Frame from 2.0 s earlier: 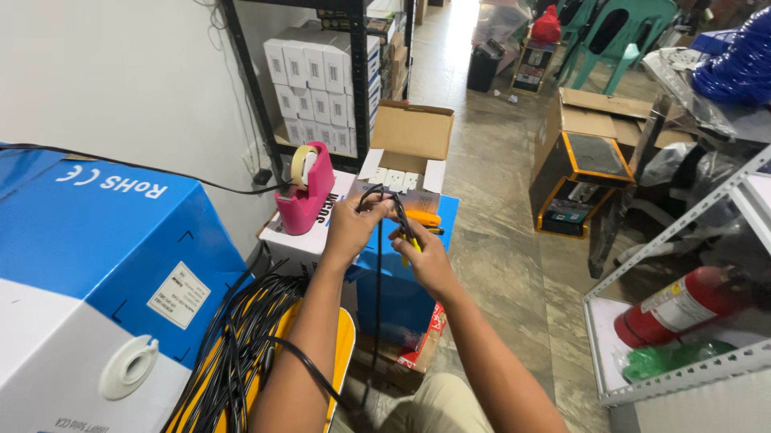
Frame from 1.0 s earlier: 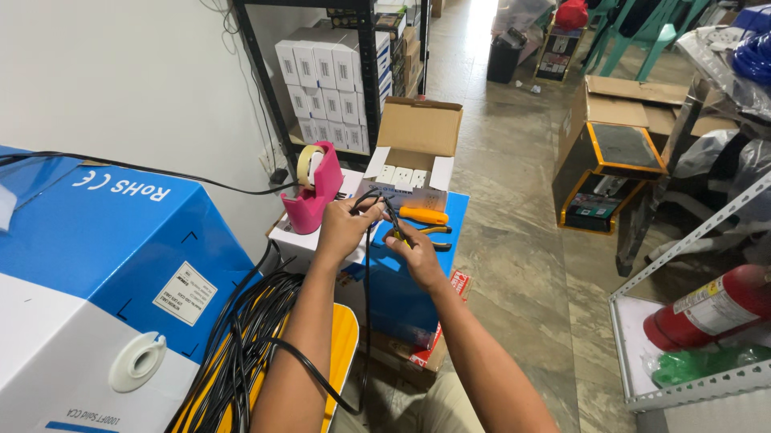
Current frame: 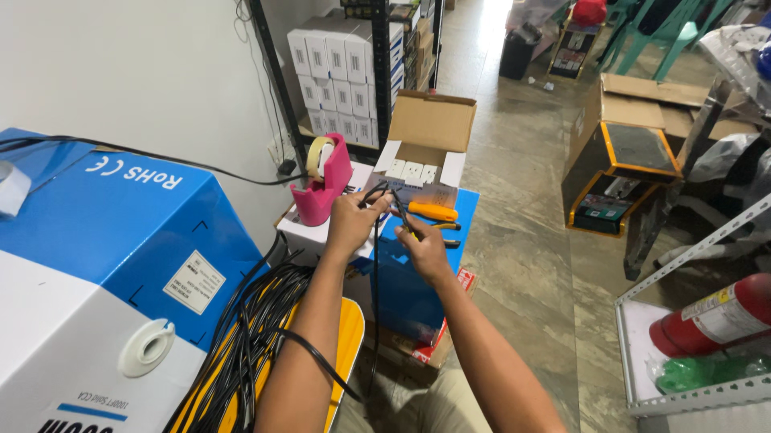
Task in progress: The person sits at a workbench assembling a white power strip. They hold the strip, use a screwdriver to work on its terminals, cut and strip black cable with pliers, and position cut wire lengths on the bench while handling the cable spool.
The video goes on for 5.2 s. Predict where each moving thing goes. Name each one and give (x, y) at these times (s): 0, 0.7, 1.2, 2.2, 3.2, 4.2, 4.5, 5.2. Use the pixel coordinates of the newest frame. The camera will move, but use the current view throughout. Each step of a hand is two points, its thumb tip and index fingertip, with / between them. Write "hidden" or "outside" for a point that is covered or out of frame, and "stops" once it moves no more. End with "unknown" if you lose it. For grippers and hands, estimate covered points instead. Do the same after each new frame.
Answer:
black cable with split end: (376, 229) (374, 201) (373, 225) (384, 213) (364, 233) (363, 210) (363, 209) (364, 225)
yellow-handled wire stripper: (407, 224) (419, 218) (431, 217) (438, 208) (409, 233) (410, 229) stops
left hand: (389, 198)/(389, 194) (394, 196)/(400, 206) (395, 195)/(396, 193) (401, 215)/(398, 206) (386, 202)/(385, 193) (388, 206)/(390, 197) stops
right hand: (396, 230)/(393, 213) (406, 235)/(408, 211) (415, 219)/(414, 202) (420, 203)/(424, 194) (395, 237)/(390, 226) (397, 241)/(394, 219) stops

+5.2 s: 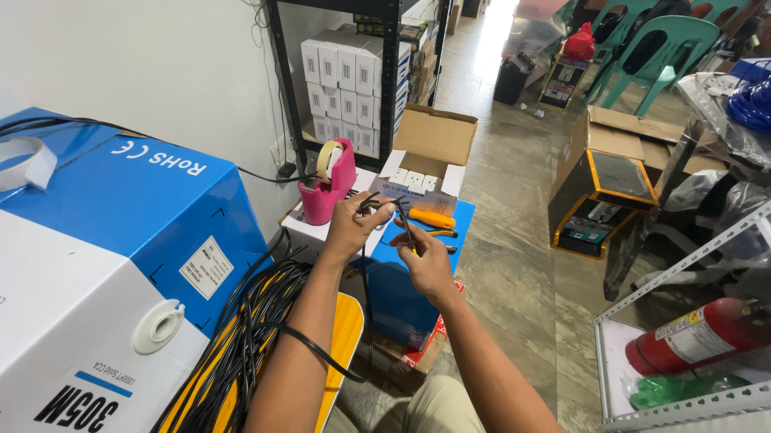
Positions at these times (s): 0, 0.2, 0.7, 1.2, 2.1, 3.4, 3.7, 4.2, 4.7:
black cable with split end: (364, 229) (364, 229) (375, 236) (367, 240) (374, 252) (381, 261) stops
yellow-handled wire stripper: (410, 235) (409, 235) (411, 233) (408, 245) (400, 259) stops
left hand: (391, 209)/(390, 204) (390, 211)/(389, 203) (391, 211)/(392, 207) (381, 212)/(382, 210) (381, 228)/(385, 228) (388, 238)/(391, 233) stops
right hand: (400, 246)/(396, 221) (401, 246)/(397, 221) (400, 242)/(397, 226) (394, 241)/(397, 249) (391, 235)/(392, 220) (396, 240)/(391, 230) (403, 237)/(404, 234) (402, 238)/(395, 229) (400, 238)/(398, 228)

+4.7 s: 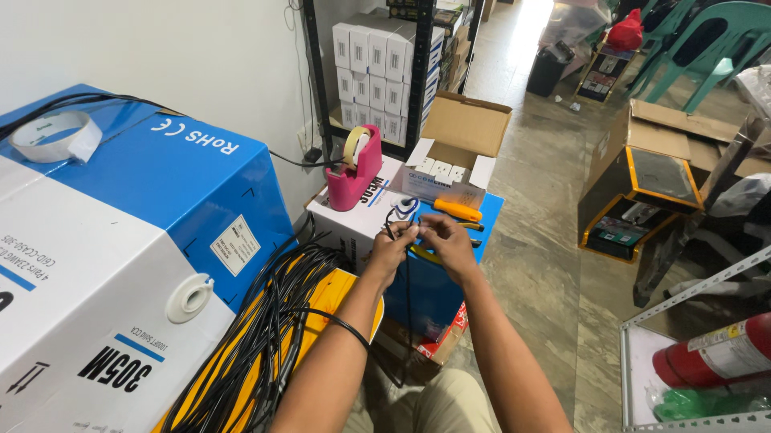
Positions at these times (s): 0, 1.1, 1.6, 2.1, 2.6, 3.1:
black cable with split end: (406, 253) (373, 225) (371, 221) (382, 216) (392, 214) (392, 215)
yellow-handled wire stripper: (423, 253) (413, 241) (434, 222) (441, 236) (429, 238) (428, 239)
left hand: (416, 228)/(417, 229) (396, 217)/(393, 213) (395, 214)/(393, 209) (404, 210)/(399, 208) (408, 210)/(404, 207) (409, 213)/(407, 207)
right hand: (423, 229)/(421, 219) (403, 256)/(416, 225) (442, 216)/(427, 223) (430, 236)/(423, 232) (423, 247)/(409, 233) (420, 249)/(409, 233)

